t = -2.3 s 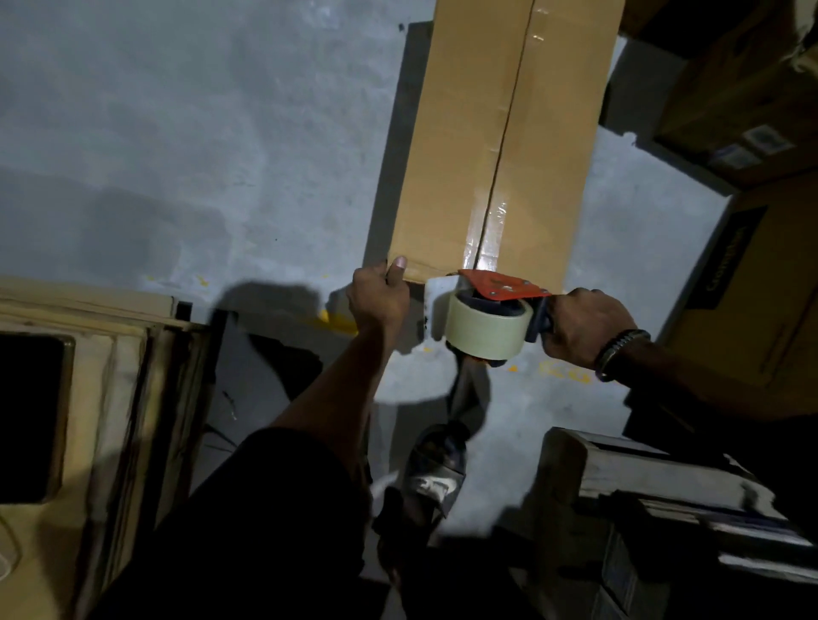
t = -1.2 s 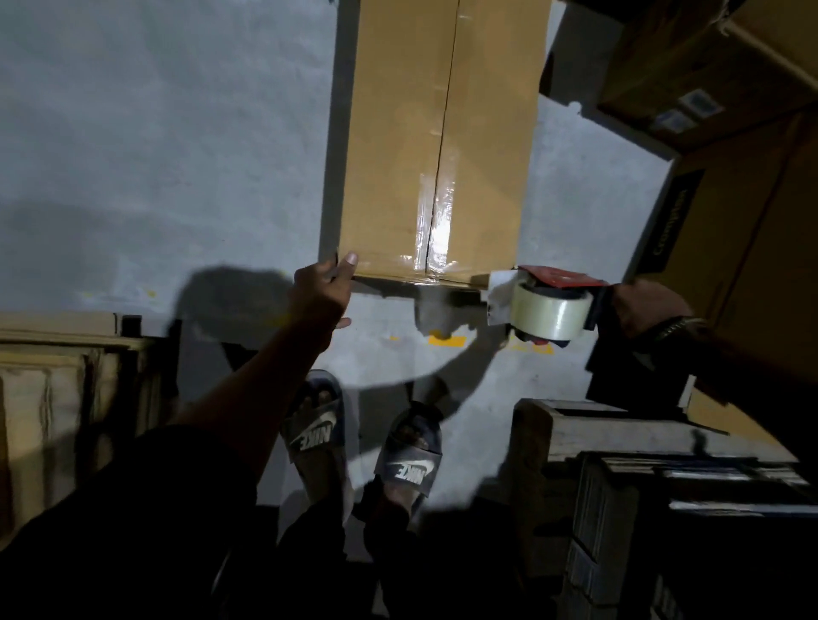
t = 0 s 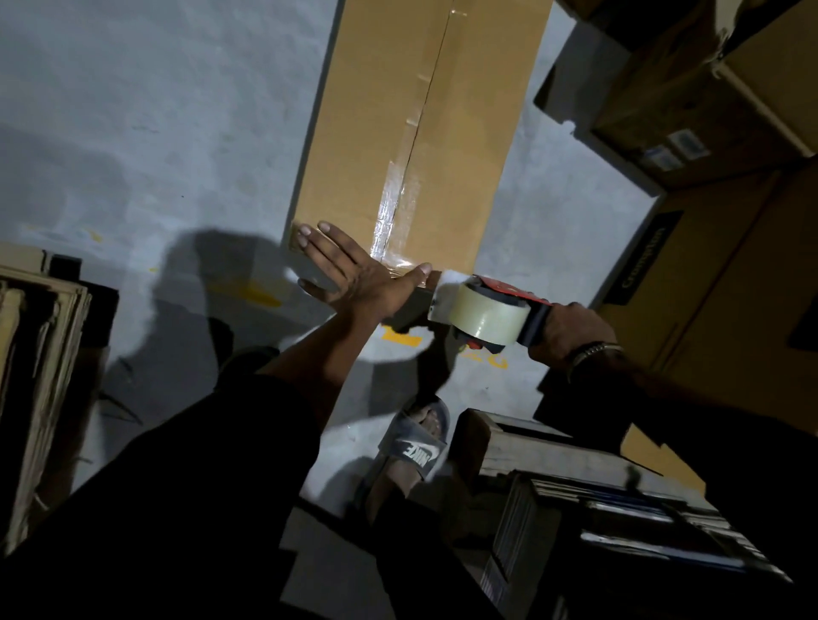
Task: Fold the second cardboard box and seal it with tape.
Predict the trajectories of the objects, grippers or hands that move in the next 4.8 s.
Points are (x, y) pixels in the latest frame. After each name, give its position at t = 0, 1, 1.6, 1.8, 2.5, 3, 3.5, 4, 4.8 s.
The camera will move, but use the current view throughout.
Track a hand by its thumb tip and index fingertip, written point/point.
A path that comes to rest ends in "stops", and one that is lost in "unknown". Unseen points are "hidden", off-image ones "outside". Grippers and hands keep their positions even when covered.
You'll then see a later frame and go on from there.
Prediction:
long brown cardboard box: (419, 121) (428, 96) (425, 112) (424, 119) (421, 142) (422, 131) (427, 117) (436, 117) (439, 162)
red tape dispenser with tape roll: (489, 313) (470, 298) (482, 307) (517, 322) (545, 320) (547, 338) (546, 292) (569, 253) (572, 186)
left hand: (439, 260)/(319, 231) (446, 240)/(320, 226) (460, 270)/(318, 227) (460, 280)/(320, 230) (486, 311)/(461, 267) (459, 335)/(480, 283) (396, 285)/(364, 231) (352, 283)/(319, 262) (422, 163)/(411, 221)
right hand: (535, 341)/(541, 327) (508, 348)/(520, 337) (530, 343)/(541, 325) (560, 368)/(575, 350) (542, 376)/(555, 389) (528, 401)/(532, 405) (501, 334)/(499, 331) (491, 279)/(494, 271) (516, 259)/(492, 249)

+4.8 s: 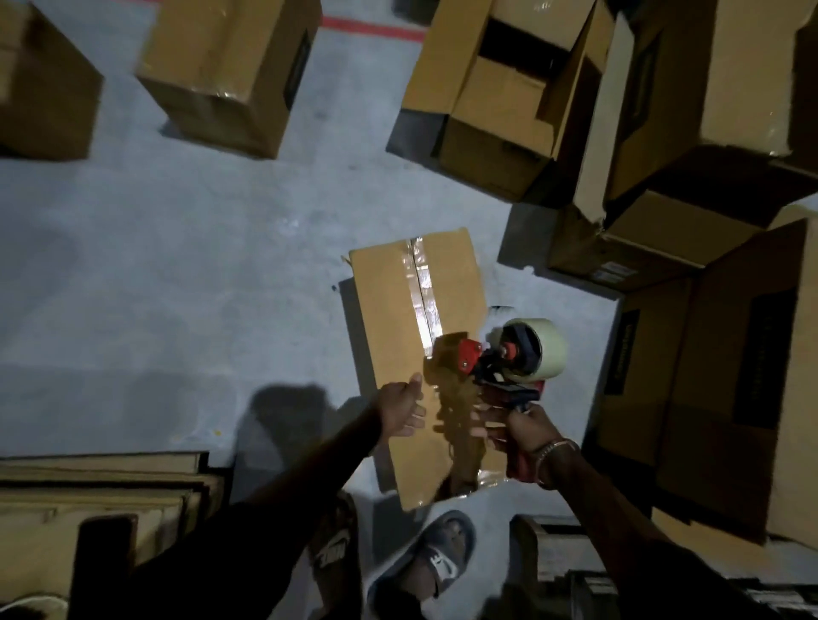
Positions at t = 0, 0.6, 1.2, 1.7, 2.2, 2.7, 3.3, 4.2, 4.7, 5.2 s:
long brown cardboard box: (432, 364) (425, 336) (419, 326) (420, 325) (421, 314) (416, 317) (413, 327) (424, 330) (423, 338) (430, 339)
red tape dispenser with tape roll: (514, 360) (481, 291) (460, 255) (465, 245) (468, 233) (451, 228) (426, 273) (420, 276) (416, 281) (432, 307)
left hand: (422, 373)/(423, 401) (408, 298)/(412, 299) (380, 275)/(385, 244) (381, 246)/(385, 239) (377, 237)/(379, 232) (391, 236)/(393, 246) (391, 236)/(390, 239) (404, 234)/(401, 239) (390, 253)/(393, 253) (411, 242)/(401, 246)
right hand: (492, 413)/(477, 407) (440, 325)/(436, 315) (420, 281)/(420, 272) (426, 272)/(426, 264) (430, 269)/(426, 255) (414, 274)/(406, 263) (418, 314)/(423, 320) (426, 311)/(435, 316) (422, 313)/(439, 319) (437, 347)/(450, 355)

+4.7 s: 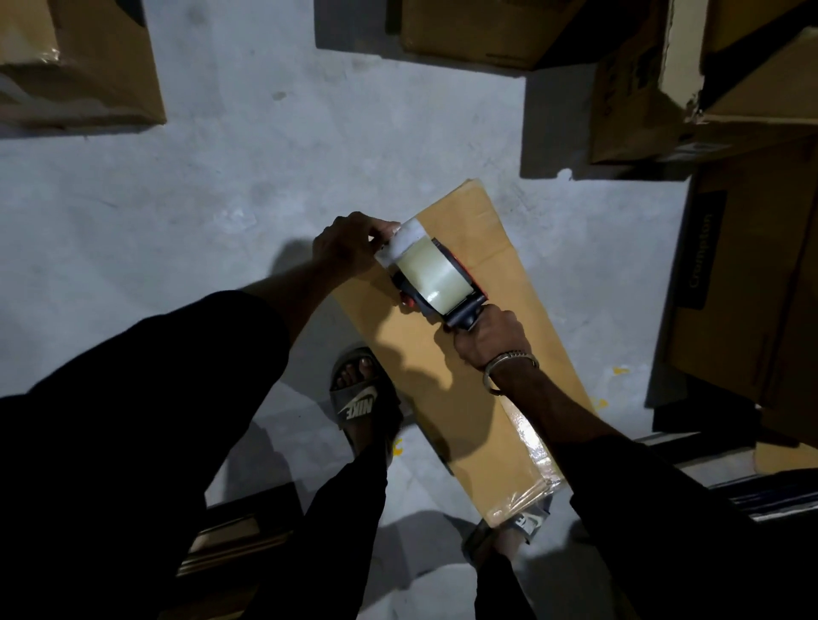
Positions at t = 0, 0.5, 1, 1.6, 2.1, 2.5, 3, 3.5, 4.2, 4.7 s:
red tape dispenser with tape roll: (432, 279) (462, 307) (460, 310) (494, 365) (487, 369) (494, 372) (496, 372) (537, 427) (579, 515) (573, 527)
left hand: (384, 248)/(389, 245) (411, 230)/(396, 229) (410, 228)/(401, 233) (410, 231)/(402, 236) (404, 236)/(390, 227) (433, 298)/(410, 251) (414, 281)/(405, 237) (417, 291)/(407, 237) (420, 311)/(408, 236) (402, 317)/(405, 236)
right hand: (454, 329)/(477, 322) (486, 367)/(502, 365) (481, 367)/(494, 367) (525, 424)/(540, 425) (514, 428)/(528, 427) (513, 430)/(526, 433) (521, 437)/(539, 429) (560, 495)/(580, 485) (599, 590)/(615, 580) (592, 596)/(609, 588)

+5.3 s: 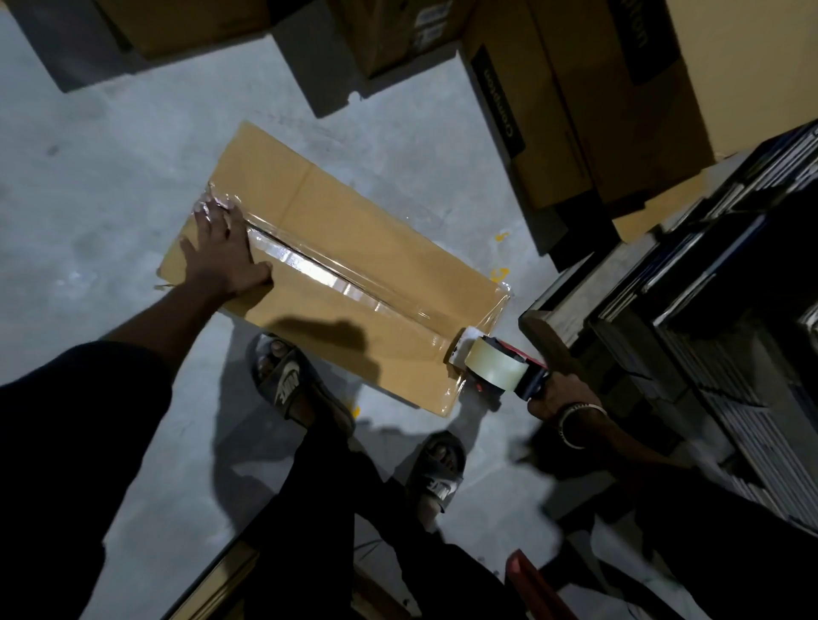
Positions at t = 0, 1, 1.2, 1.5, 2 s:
long brown cardboard box: (339, 275) (346, 274) (363, 259) (368, 255) (385, 234)
red tape dispenser with tape roll: (496, 366) (506, 371) (515, 376) (507, 377) (513, 391)
left hand: (274, 274)/(232, 210) (476, 392)/(439, 328) (469, 393)/(457, 327) (462, 386)/(469, 325) (458, 352)/(469, 303)
right hand: (534, 404)/(549, 394) (545, 408)/(552, 398) (554, 419)/(559, 410) (537, 422)/(547, 424) (527, 436)/(536, 438)

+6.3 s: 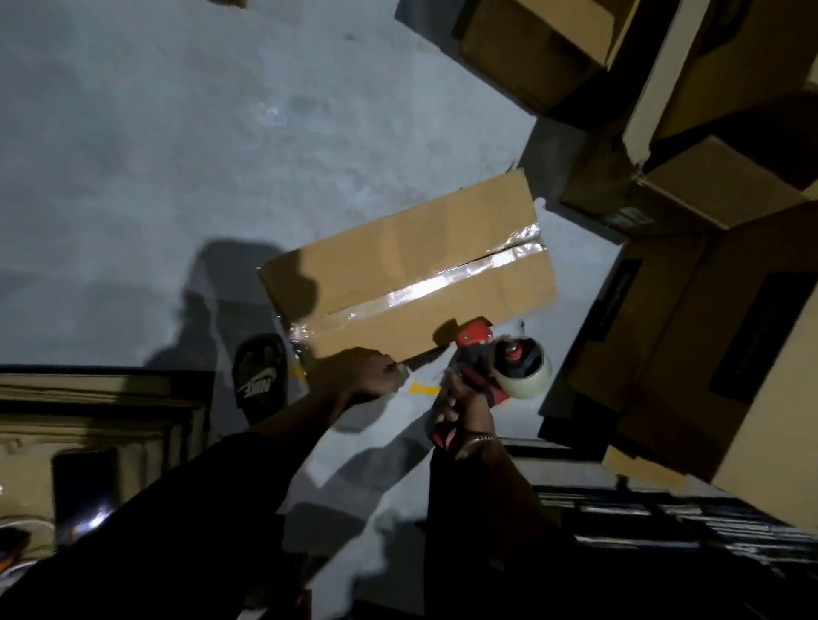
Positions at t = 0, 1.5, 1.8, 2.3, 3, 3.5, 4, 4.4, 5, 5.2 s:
long brown cardboard box: (412, 279) (443, 267) (432, 271) (420, 276) (421, 281) (422, 273) (420, 278) (423, 280) (430, 278) (435, 272)
red tape dispenser with tape roll: (501, 366) (575, 244) (571, 233) (563, 228) (572, 215) (588, 227) (597, 275) (601, 314) (571, 311) (573, 311)
left hand: (412, 343)/(411, 373) (544, 169)/(542, 168) (539, 154)/(536, 152) (532, 164)/(525, 152) (521, 168)/(522, 175) (526, 169)/(524, 171) (527, 174)/(525, 177) stops
right hand: (456, 377)/(450, 381) (579, 288)/(586, 290) (563, 273)/(570, 279) (553, 266)/(562, 278) (581, 261)/(579, 271) (601, 282)/(605, 287) (612, 326)/(613, 328) (613, 362)/(613, 354) (581, 355)/(577, 362) (578, 359)/(568, 368)

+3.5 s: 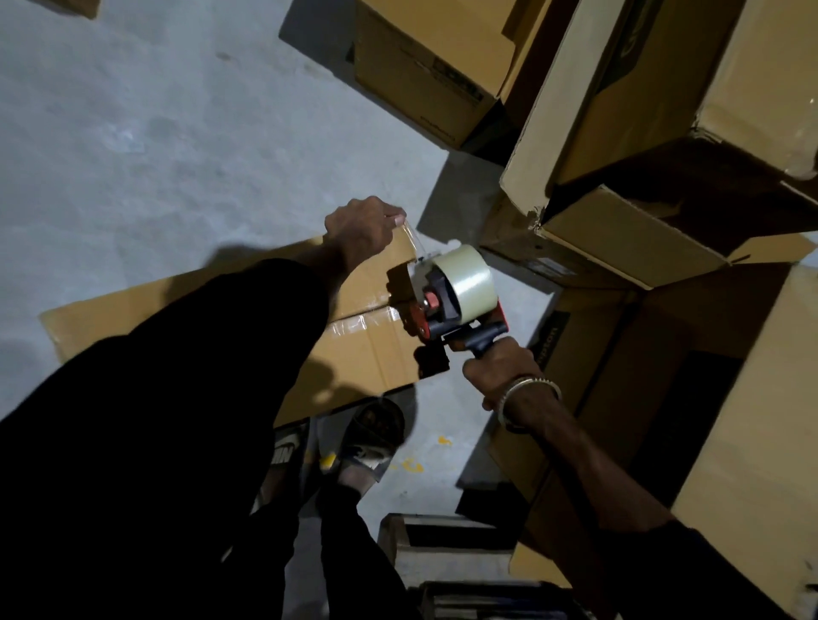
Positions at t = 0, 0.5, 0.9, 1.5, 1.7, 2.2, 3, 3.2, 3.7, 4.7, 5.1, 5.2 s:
long brown cardboard box: (262, 339) (257, 345) (262, 347) (273, 345) (280, 337) (283, 343) (292, 350) (292, 345) (283, 343) (265, 350) (265, 346) (268, 343)
red tape dispenser with tape roll: (456, 291) (480, 346) (491, 392) (457, 385) (462, 385) (459, 401) (456, 390) (461, 386) (483, 415) (497, 408) (479, 392) (476, 382)
left hand: (396, 215)/(399, 217) (397, 221)/(400, 223) (399, 221)/(401, 225) (403, 224)/(404, 226) (404, 224)/(405, 226) (406, 228)/(405, 228) (407, 228)/(403, 224) (407, 229)/(402, 222) (403, 264)/(406, 224) (434, 383)/(453, 356) (407, 391)/(446, 373) (392, 393)/(419, 360)
right hand: (466, 363)/(479, 367) (490, 414)/(497, 414) (496, 458)/(505, 443) (458, 446)/(463, 450) (462, 448)/(451, 457) (431, 470)/(413, 472) (426, 434)/(424, 442) (436, 426)/(447, 434) (455, 450)/(458, 462) (457, 458)/(456, 464) (469, 442)/(478, 441) (466, 432)/(479, 423)

